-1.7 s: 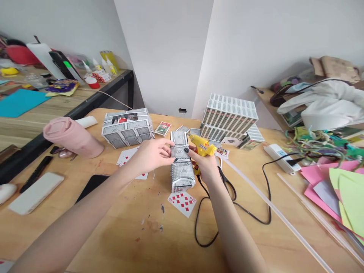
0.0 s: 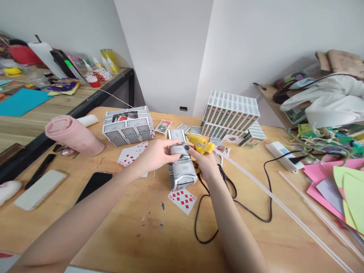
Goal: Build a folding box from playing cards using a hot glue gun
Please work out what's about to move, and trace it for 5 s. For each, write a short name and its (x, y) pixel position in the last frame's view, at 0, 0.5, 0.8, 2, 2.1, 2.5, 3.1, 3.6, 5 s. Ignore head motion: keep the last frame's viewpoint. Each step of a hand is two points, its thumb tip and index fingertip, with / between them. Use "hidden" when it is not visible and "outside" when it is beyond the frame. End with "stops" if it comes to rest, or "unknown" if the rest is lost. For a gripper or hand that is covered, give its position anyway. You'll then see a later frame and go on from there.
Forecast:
playing-card box with curved top: (181, 160) (181, 160) (180, 160) (165, 159) stops
yellow hot glue gun: (201, 144) (200, 144) (199, 145) (202, 148) (202, 148) (202, 148) (200, 147) (200, 147) (226, 146)
left hand: (179, 156)/(182, 145) (180, 156)/(182, 147) (180, 157)/(181, 146) (164, 156)/(164, 146) (164, 157)/(165, 146) (164, 156)/(165, 146) (163, 155)/(163, 145) (163, 155)/(162, 145) (166, 156)/(166, 147)
right hand: (187, 147)/(189, 146) (189, 146)/(190, 144) (187, 146)/(188, 147) (194, 150)/(195, 158) (192, 150)/(194, 158) (190, 152)/(193, 156) (188, 150)/(194, 155) (189, 149)/(191, 153) (218, 151)/(224, 151)

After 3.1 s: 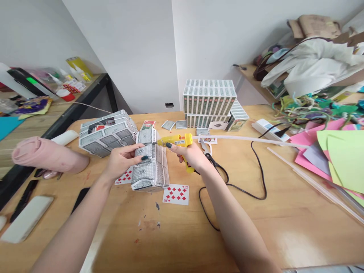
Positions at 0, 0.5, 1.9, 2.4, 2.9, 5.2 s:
yellow hot glue gun: (179, 141) (179, 141) (203, 135) (209, 147) (216, 160) hidden
left hand: (145, 158)/(145, 147) (145, 158)/(145, 147) (147, 158)/(148, 148) (148, 159)/(150, 148) (149, 160)/(152, 149) (194, 151)/(205, 159)
right hand: (166, 147)/(175, 151) (167, 147)/(172, 150) (195, 142)/(202, 141) unknown

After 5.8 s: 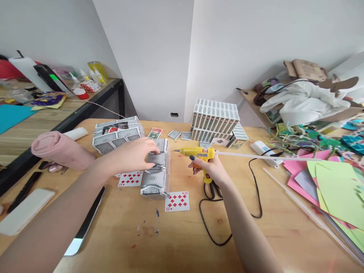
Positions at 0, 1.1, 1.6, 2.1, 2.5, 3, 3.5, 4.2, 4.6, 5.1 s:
playing-card box with curved top: (156, 170) (157, 169) (156, 168) (154, 169) (158, 171) (166, 175) (169, 175) (173, 175) stops
yellow hot glue gun: (200, 154) (191, 155) (196, 153) (215, 147) (218, 147) (191, 155) (190, 153) (190, 154) (191, 153) (193, 152)
left hand: (152, 163)/(159, 156) (154, 165)/(159, 158) (159, 158)/(162, 152) (160, 158)/(154, 141) (148, 163)/(142, 146) (155, 168)/(160, 164) (153, 171)/(159, 167) (156, 176)/(158, 167) (158, 173)/(158, 164) (160, 167)/(157, 163)
right hand: (192, 158)/(191, 159) (182, 159)/(183, 161) (188, 156)/(187, 159) (205, 149)/(205, 151) (207, 149)/(206, 152) (184, 156)/(185, 159) (184, 155)/(185, 158) (182, 155)/(184, 158) (183, 154)/(185, 158) (185, 154)/(187, 157)

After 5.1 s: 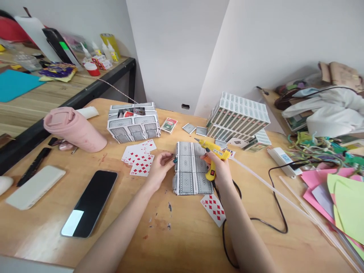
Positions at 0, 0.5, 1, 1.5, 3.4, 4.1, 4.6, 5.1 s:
playing-card box with curved top: (192, 168) (192, 171) (184, 172) (184, 177) stops
yellow hot glue gun: (215, 150) (218, 150) (213, 157) (205, 167) hidden (193, 166) (223, 156) (222, 155)
left hand: (176, 161)/(172, 155) (178, 164)/(176, 155) (172, 162)/(172, 155) (173, 163)/(175, 154) (174, 162)/(175, 154) (174, 162)/(174, 155) (175, 167)/(176, 157) (174, 167)/(174, 168)
right hand: (207, 152)/(206, 154) (211, 151)/(209, 151) (202, 161)/(202, 162) (195, 175)/(196, 177) unknown

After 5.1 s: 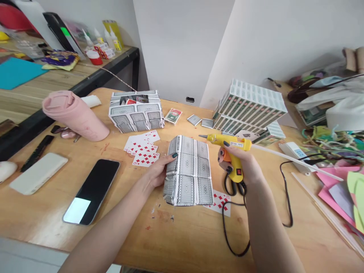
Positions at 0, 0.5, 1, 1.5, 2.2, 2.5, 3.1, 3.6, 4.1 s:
playing-card box with curved top: (189, 171) (189, 173) (191, 173) (193, 175) (193, 176) (191, 173) (188, 166) (190, 169) (182, 166)
yellow hot glue gun: (232, 144) (213, 145) (216, 143) (217, 142) (218, 142) (216, 142) (224, 141) stops
left hand: (178, 157)/(178, 158) (180, 162)/(179, 161) (182, 164)/(181, 163) (187, 172)/(186, 166) (188, 178)/(190, 170) (187, 172)/(187, 167) (175, 161)/(181, 162) (181, 160)/(176, 164) (182, 164)/(188, 150)
right hand: (222, 145)/(223, 155) (206, 143)/(206, 155) (208, 143)/(207, 153) (209, 142)/(208, 149) (209, 143)/(208, 147) (206, 148)/(206, 148) (215, 145)/(213, 142) stops

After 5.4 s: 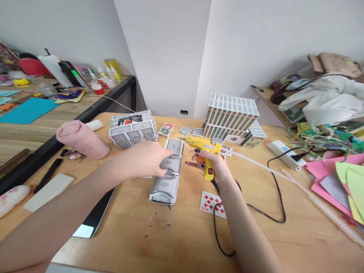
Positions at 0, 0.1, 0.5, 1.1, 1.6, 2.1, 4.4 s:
yellow hot glue gun: (205, 146) (205, 146) (206, 146) (200, 148) (198, 149) (191, 154) (212, 172)
right hand: (198, 152)/(196, 148) (197, 152)/(196, 149) (198, 152)/(197, 149) (192, 155)/(192, 154) (184, 157)/(188, 153) (175, 170)/(180, 157) (202, 183)/(210, 183)

